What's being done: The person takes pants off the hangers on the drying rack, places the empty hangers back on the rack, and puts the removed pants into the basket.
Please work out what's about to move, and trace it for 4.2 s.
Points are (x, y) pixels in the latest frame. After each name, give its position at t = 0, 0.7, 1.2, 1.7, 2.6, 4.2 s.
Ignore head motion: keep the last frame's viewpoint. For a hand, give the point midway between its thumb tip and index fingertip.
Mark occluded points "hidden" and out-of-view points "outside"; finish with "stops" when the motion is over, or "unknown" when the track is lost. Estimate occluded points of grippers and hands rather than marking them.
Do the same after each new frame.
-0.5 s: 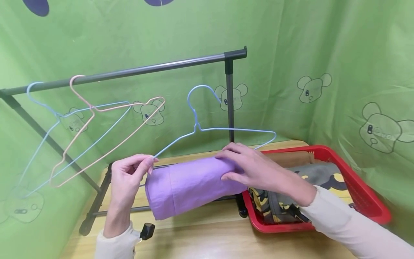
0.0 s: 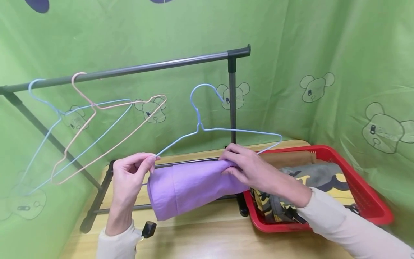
purple folded pants: (197, 186) (199, 188) (200, 190) (201, 187) (251, 177) (270, 167)
blue wire hanger: (203, 139) (199, 140) (204, 144) (201, 144) (166, 126) (158, 114)
left hand: (167, 158) (165, 161) (169, 163) (168, 164) (140, 157) unknown
right hand: (231, 168) (237, 160) (239, 159) (250, 153) (293, 144) (305, 139)

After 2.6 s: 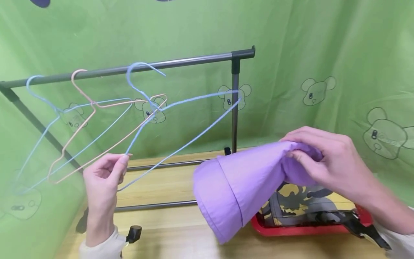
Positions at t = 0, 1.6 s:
purple folded pants: (252, 180) (271, 169)
blue wire hanger: (167, 126) (159, 114)
right hand: (295, 147) (307, 142)

